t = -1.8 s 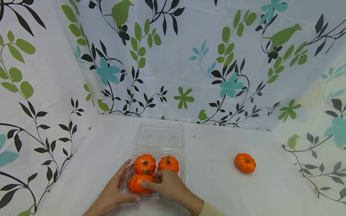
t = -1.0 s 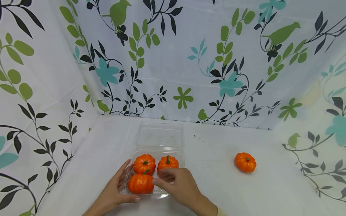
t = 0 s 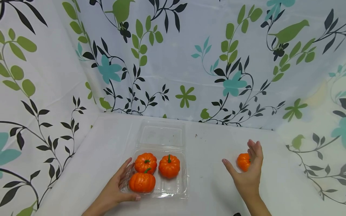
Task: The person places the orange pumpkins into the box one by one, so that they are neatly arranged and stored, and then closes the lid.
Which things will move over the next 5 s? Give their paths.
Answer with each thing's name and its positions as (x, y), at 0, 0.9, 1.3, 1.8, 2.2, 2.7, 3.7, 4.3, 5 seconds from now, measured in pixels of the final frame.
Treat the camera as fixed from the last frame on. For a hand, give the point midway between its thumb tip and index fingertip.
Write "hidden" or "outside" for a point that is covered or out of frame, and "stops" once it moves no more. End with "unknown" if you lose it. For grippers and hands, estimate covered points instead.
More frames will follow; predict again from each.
small orange pumpkin: (244, 162) (244, 162) (244, 162) (247, 164) (242, 165) (230, 166) (200, 179) (186, 185) (177, 182)
right hand: (237, 151) (253, 162) (250, 163) (246, 162) (241, 162) (227, 164) (201, 175) (186, 179) (178, 175)

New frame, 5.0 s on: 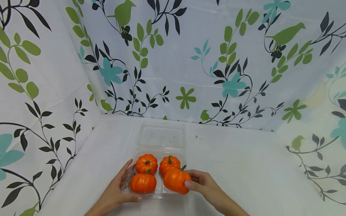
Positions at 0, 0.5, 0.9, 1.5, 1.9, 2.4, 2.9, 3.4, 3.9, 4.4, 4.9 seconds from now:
small orange pumpkin: (177, 181) (171, 182) (171, 182) (170, 184) (170, 185) (169, 184) (169, 184) (169, 183) (169, 184) (169, 184) (174, 182)
right hand: (179, 175) (173, 177) (172, 177) (170, 179) (169, 180) (169, 181) (168, 182) (170, 180) (170, 180) (172, 181) (175, 181)

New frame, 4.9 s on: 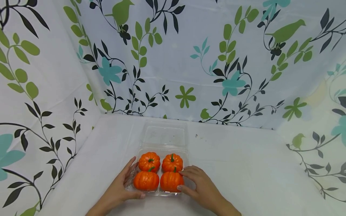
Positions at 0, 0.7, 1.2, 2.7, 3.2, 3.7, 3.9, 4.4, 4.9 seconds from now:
left hand: (139, 173) (140, 170) (133, 157) (116, 111) (126, 121) (130, 123) (130, 122) (128, 118) (125, 113)
right hand: (174, 180) (176, 178) (177, 177) (211, 117) (206, 128) unknown

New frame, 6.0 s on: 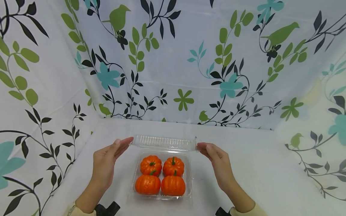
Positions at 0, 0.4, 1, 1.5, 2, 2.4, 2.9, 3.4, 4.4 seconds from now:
left hand: (122, 139) (124, 153) (125, 169) (128, 181) (129, 183) (131, 182) (129, 183) (130, 183) (128, 175)
right hand: (199, 145) (196, 161) (190, 179) (190, 184) (188, 194) stops

